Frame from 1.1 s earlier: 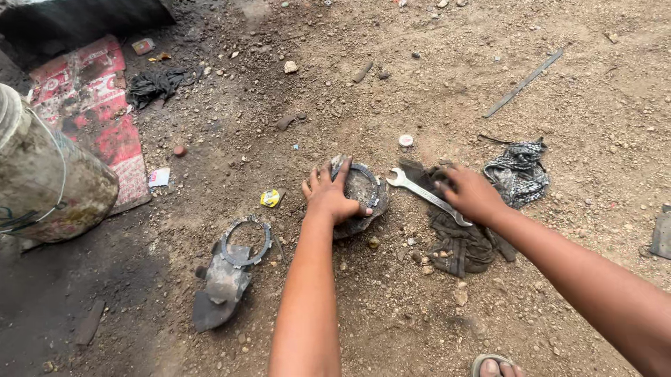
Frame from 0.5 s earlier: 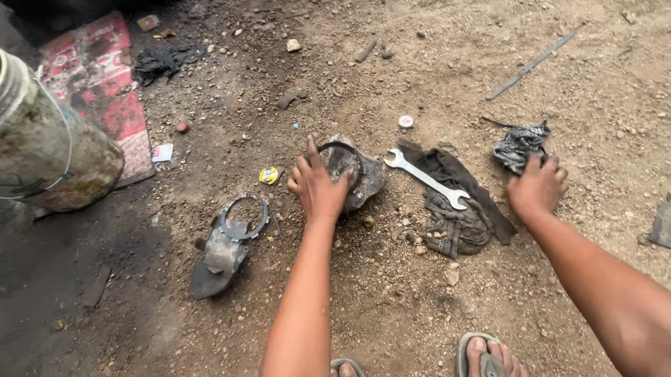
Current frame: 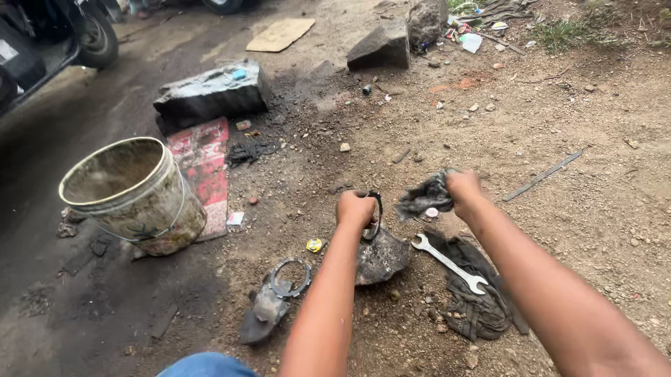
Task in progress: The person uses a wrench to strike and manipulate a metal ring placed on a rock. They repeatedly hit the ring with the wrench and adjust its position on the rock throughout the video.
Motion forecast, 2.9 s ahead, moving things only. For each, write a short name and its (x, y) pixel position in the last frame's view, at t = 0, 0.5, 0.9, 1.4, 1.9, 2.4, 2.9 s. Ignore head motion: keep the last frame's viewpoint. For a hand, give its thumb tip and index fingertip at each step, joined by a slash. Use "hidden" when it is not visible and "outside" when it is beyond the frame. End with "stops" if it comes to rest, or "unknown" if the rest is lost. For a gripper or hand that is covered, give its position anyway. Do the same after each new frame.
dark metal ring: (367, 216) (366, 218) (353, 219) (372, 214) (377, 211) (379, 206) (393, 206)
grey patterned greasy rag: (426, 196) (420, 201) (443, 189) (418, 190) (450, 203) (400, 174) (411, 201)
left hand: (369, 203)/(372, 202) (367, 188)/(371, 197) (353, 190)/(358, 199) (372, 182)/(377, 193) (370, 180)/(375, 189) (371, 175)/(377, 183) (389, 167)/(391, 176)
right hand: (446, 177)/(439, 172) (420, 176)/(409, 176) (439, 156)/(434, 154) (413, 146)/(410, 149) (447, 185)/(454, 154) (424, 166)/(403, 133) (407, 174)/(397, 170)

